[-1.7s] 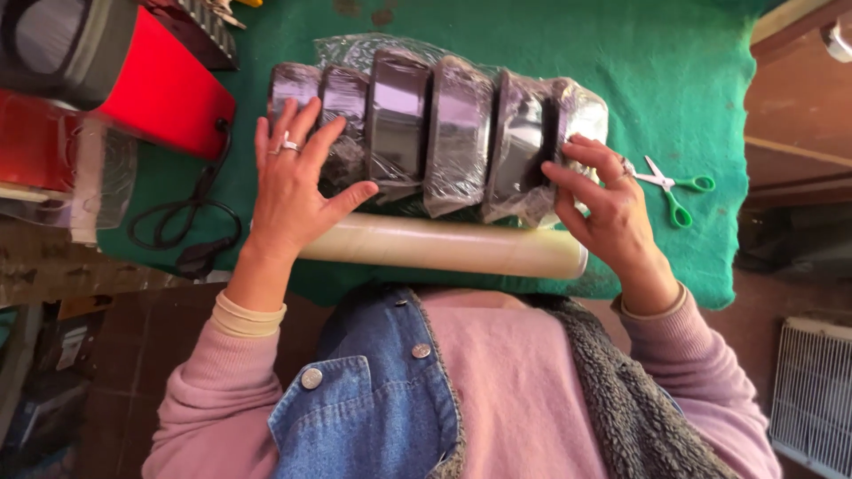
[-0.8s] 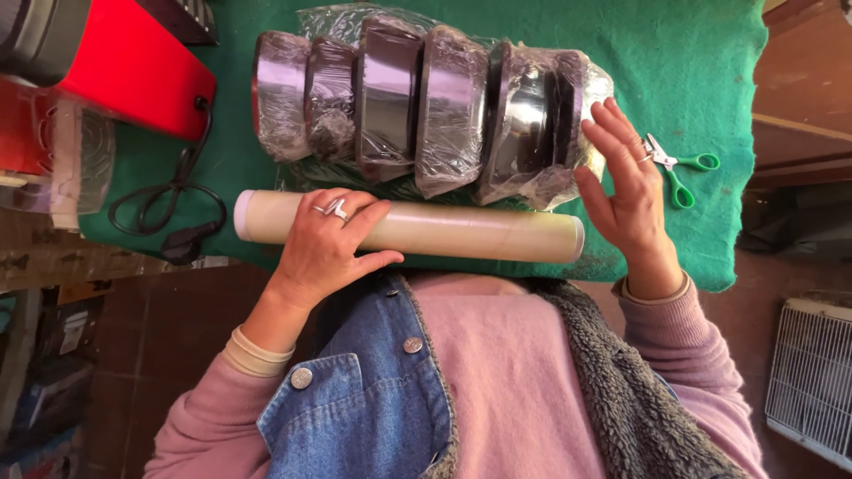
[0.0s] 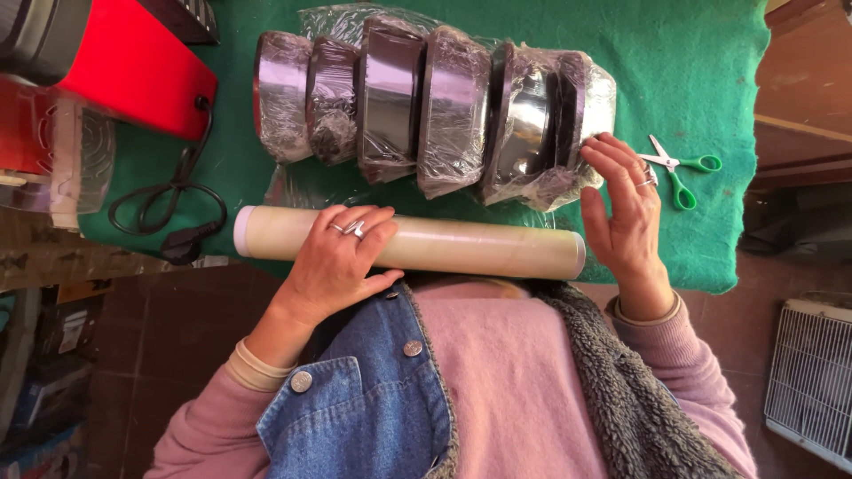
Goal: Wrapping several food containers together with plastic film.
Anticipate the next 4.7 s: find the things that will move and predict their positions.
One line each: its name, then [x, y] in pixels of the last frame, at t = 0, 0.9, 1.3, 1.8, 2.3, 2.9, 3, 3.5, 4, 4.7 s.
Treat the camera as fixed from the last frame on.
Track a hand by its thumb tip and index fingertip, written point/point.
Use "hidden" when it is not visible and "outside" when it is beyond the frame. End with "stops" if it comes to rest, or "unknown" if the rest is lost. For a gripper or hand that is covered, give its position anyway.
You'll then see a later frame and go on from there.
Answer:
roll of plastic film: [409, 243] [412, 236] [410, 240] [414, 239] [420, 239] [425, 243] [424, 243] [432, 232] [430, 242] [409, 239]
left hand: [395, 276]/[391, 225] [388, 214]/[368, 199] [383, 237]/[358, 205] [303, 225]/[263, 195] [273, 241]/[237, 208] [272, 260]/[238, 211] [267, 257]/[231, 209] [251, 223]/[222, 201] [264, 239]/[237, 199] [289, 255]/[251, 222]
right hand: [589, 187]/[588, 150] [583, 170]/[615, 125] [583, 212]/[615, 177] [532, 271]/[551, 234] [541, 276]/[573, 234] [556, 285]/[593, 241] [559, 285]/[600, 241] [590, 278]/[638, 229] [586, 282]/[616, 227] [555, 270]/[577, 224]

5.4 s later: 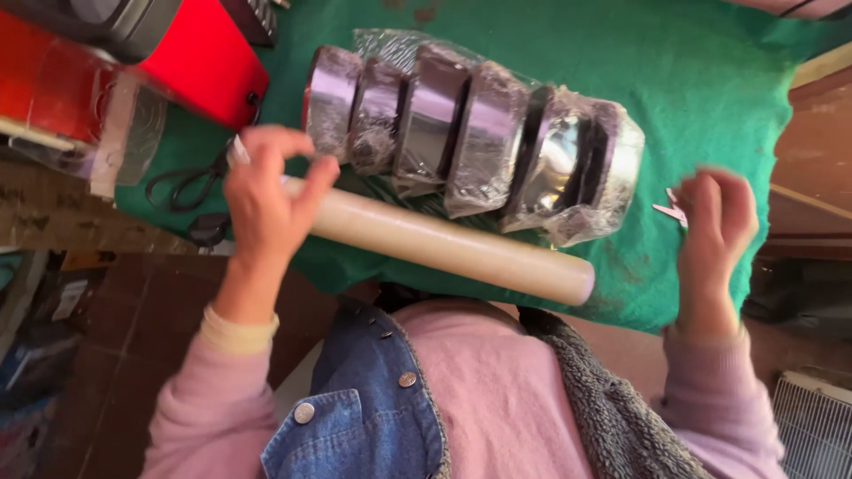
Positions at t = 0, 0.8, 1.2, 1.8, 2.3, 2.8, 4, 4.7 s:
roll of plastic film: [426, 241] [426, 241] [426, 241] [426, 241] [431, 204] [463, 177] [473, 168] [479, 180]
bundle of film-wrapped metal food containers: [471, 137] [471, 137] [471, 137] [471, 137] [470, 105] [498, 81] [517, 52] [517, 52]
left hand: [336, 161]/[309, 146] [359, 74]/[355, 51] [359, 59]/[358, 54] [358, 33]/[355, 35] outside outside [438, 201]/[422, 143] [452, 212]/[451, 163]
right hand: [699, 180]/[694, 179] [570, 120]/[569, 102] [569, 115]/[569, 110] [579, 102]/[569, 99] [598, 44]/[595, 41] [621, 18]/[615, 16] [494, 238]/[482, 186] [470, 223]/[463, 147]

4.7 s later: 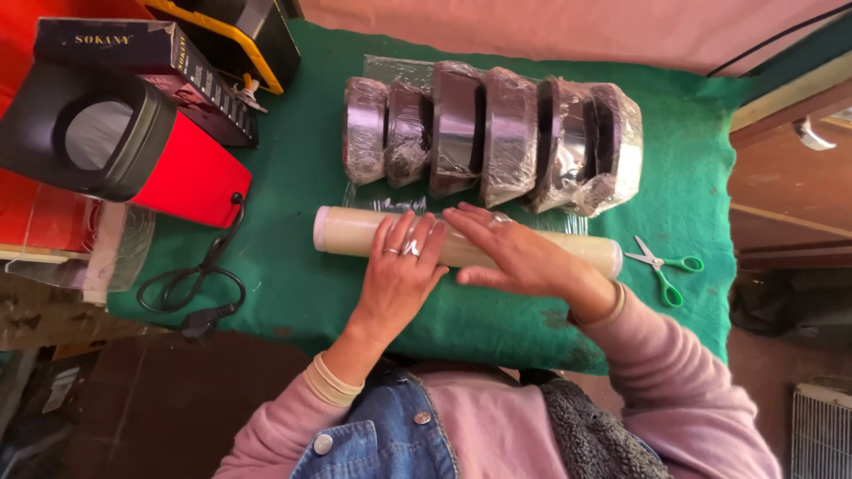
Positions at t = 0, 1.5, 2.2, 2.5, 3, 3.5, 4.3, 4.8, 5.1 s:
roll of plastic film: [467, 243] [459, 278] [465, 302] [465, 312] [448, 315] [409, 322] [437, 317] [449, 324] [454, 328]
left hand: [442, 270]/[438, 225] [445, 309]/[444, 254] [455, 331]/[460, 285] [455, 332]/[464, 299] [452, 337]/[469, 292] [472, 332]/[457, 300] [450, 348]/[460, 302] [454, 348]/[459, 308] [441, 365]/[437, 315]
right hand: [462, 282]/[449, 211] [443, 238]/[419, 211] [444, 230]/[422, 207] [442, 231]/[422, 205] [483, 267]/[451, 234] [521, 299]/[499, 244] [516, 284]/[495, 242] [369, 290]/[328, 275] [374, 286]/[330, 276]

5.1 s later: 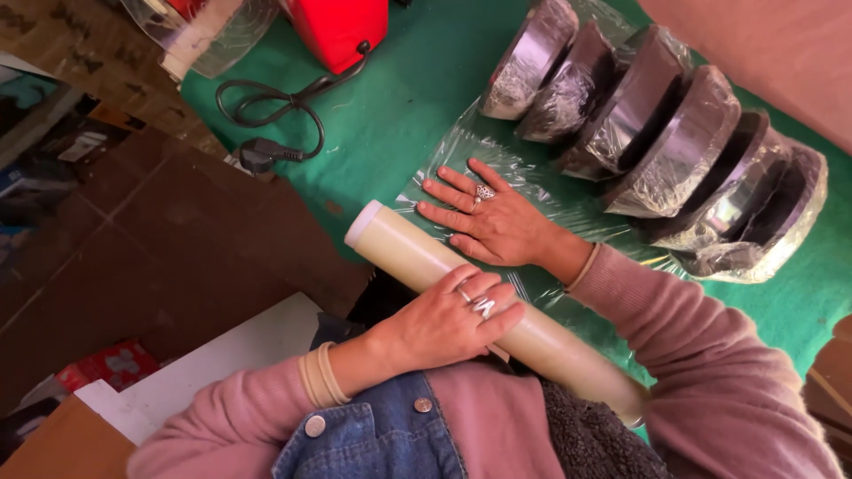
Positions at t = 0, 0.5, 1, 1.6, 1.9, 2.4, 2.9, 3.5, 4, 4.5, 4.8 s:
roll of plastic film: [498, 315] [487, 324] [491, 318] [486, 320] [479, 319] [474, 316] [478, 316] [471, 322] [475, 330] [538, 321] [607, 246]
left hand: [492, 351]/[518, 304] [490, 327]/[507, 310] [491, 320]/[516, 308] [480, 319]/[507, 314] [475, 317]/[495, 319] [467, 310]/[492, 316] [469, 306]/[500, 305] [467, 312]/[488, 309] [471, 322]/[495, 314] [511, 331]/[567, 300] [572, 272]/[636, 233]
right hand: [455, 240]/[420, 207] [453, 236]/[419, 202] [504, 266]/[482, 223] [519, 284]/[501, 241] [533, 289]/[523, 237] [582, 340]/[580, 282] [573, 338]/[566, 286] [540, 324]/[527, 281] [544, 325]/[531, 282] [754, 398]/[676, 310] outside/[806, 333]

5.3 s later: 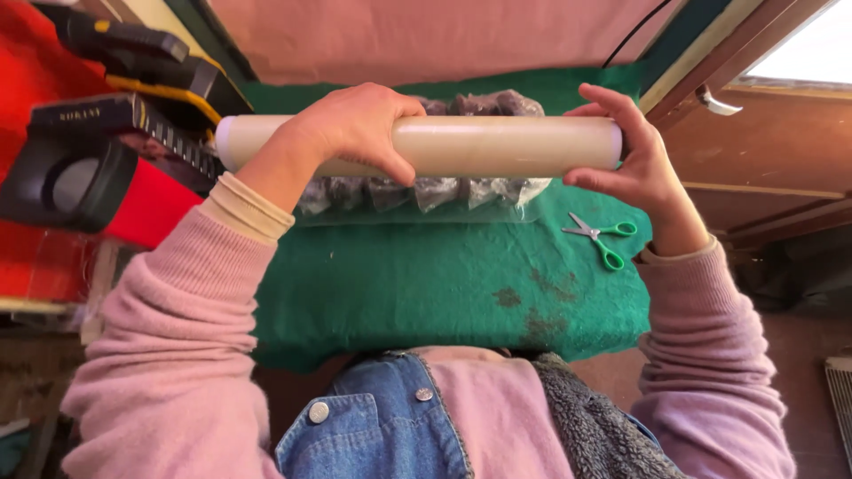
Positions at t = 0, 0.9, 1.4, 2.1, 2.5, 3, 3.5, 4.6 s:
roll of plastic film: [419, 145] [426, 114] [419, 115] [423, 105] [418, 101] [434, 101] [433, 105] [439, 97]
left hand: [403, 179]/[418, 131] [414, 144]/[426, 103] [412, 136]/[422, 116] [430, 108]/[428, 104] [431, 112]/[435, 102] [479, 191]/[490, 157] [519, 252]/[573, 204] [507, 282]/[575, 213]
right hand: [567, 184]/[585, 90] [571, 127]/[592, 60] [571, 128]/[564, 97] [567, 109]/[571, 82] [513, 117]/[531, 43] [490, 123]/[489, 68] [482, 135]/[491, 68] [453, 129]/[458, 64]

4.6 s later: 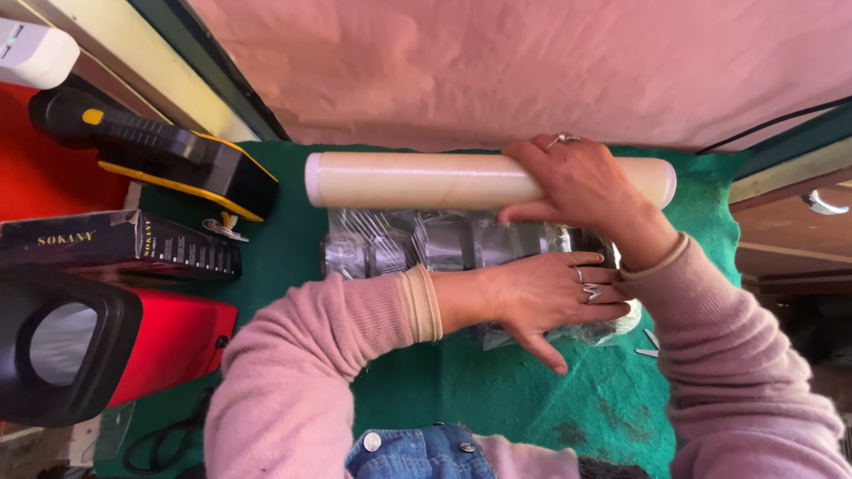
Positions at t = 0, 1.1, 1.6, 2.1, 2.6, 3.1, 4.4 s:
roll of plastic film: [489, 181] [479, 177] [474, 191] [480, 193] [465, 190] [483, 194] [483, 194]
left hand: [557, 376]/[630, 308] [563, 380]/[632, 309] [564, 383]/[633, 310] [528, 241]/[552, 195] [313, 200]/[323, 185] [484, 273]/[442, 200] [360, 262]/[363, 240]
right hand: [502, 214]/[509, 149] [506, 204]/[491, 156] [490, 186]/[493, 177] [504, 188]/[497, 169] [588, 189]/[579, 169] [511, 295]/[522, 211] [623, 239]/[632, 211]

